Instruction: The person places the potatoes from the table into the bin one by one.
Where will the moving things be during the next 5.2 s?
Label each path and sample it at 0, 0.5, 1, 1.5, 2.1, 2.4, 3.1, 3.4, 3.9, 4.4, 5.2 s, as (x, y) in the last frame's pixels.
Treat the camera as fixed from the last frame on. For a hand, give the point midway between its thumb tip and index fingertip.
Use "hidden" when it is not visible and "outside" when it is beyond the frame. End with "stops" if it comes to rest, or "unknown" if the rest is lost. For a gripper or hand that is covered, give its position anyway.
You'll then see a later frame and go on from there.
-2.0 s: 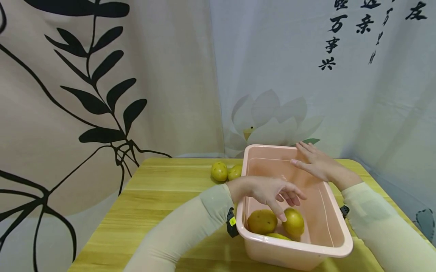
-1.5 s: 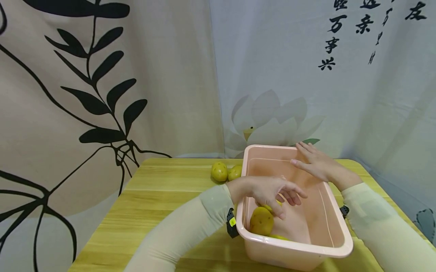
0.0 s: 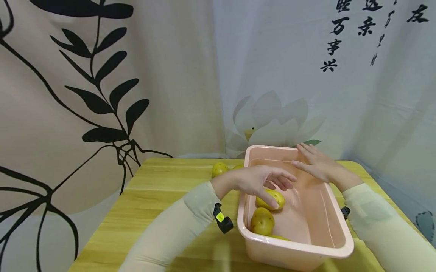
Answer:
left hand: (283, 192) (267, 178) (244, 164) (228, 157) (217, 154) (216, 155) (218, 165) (220, 164) (221, 162) (222, 163) (219, 167)

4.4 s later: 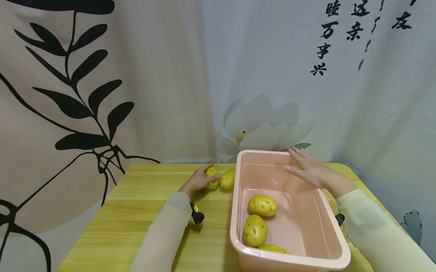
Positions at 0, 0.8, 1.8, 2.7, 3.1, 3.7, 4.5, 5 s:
yellow potato: (212, 178) (209, 182) (208, 190) (208, 201) (207, 207) (208, 213) (212, 210) (211, 209)
left hand: (212, 169) (209, 173) (208, 181) (209, 191) (209, 197) (211, 203) (218, 206) (217, 205)

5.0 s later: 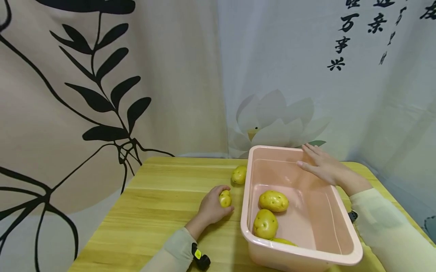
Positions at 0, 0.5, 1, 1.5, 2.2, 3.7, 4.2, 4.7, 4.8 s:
yellow potato: (223, 201) (222, 201) (222, 200) (218, 196) (215, 192) (221, 173) (230, 170) (241, 167) (244, 168)
left hand: (228, 198) (228, 198) (228, 197) (222, 188) (218, 182) (225, 165) (236, 162) (249, 159) (252, 159)

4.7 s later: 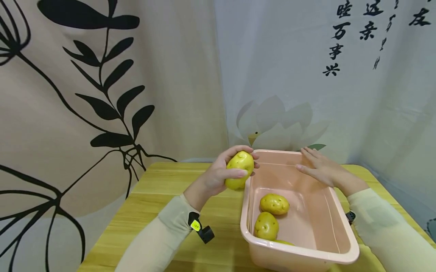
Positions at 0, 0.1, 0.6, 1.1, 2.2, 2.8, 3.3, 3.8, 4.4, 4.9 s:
yellow potato: (239, 170) (242, 170) (257, 169) (271, 171) (281, 186) (283, 192) (283, 197) (303, 239) stops
left hand: (247, 162) (250, 162) (266, 160) (282, 167) (293, 188) (293, 195) (290, 202) (290, 205) (292, 199) (292, 196)

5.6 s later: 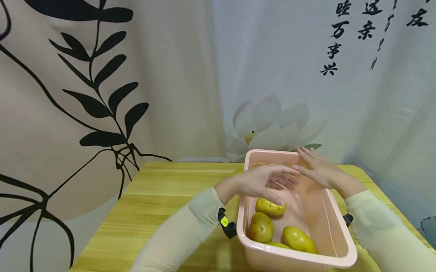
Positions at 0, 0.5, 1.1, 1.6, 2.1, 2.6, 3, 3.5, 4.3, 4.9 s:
yellow potato: (238, 172) (238, 172) (238, 172) (238, 172) (238, 172) (237, 178) (237, 176) (236, 177) (228, 181) (218, 185)
left hand: (286, 188) (269, 177) (244, 163) (232, 159) (230, 166) (234, 171) (237, 170) (236, 172) (225, 175) (214, 180)

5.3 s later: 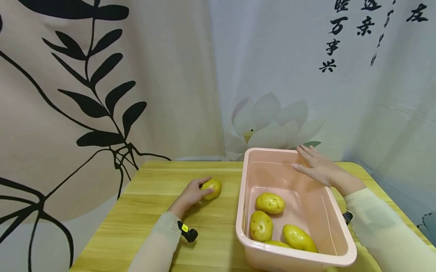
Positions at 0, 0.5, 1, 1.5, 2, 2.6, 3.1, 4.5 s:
yellow potato: (211, 189) (209, 193) (212, 193) (215, 191) (214, 190) (214, 186) (215, 180) (214, 169)
left hand: (209, 183) (207, 187) (211, 188) (217, 191) (216, 190) (217, 184) (218, 172) (218, 159)

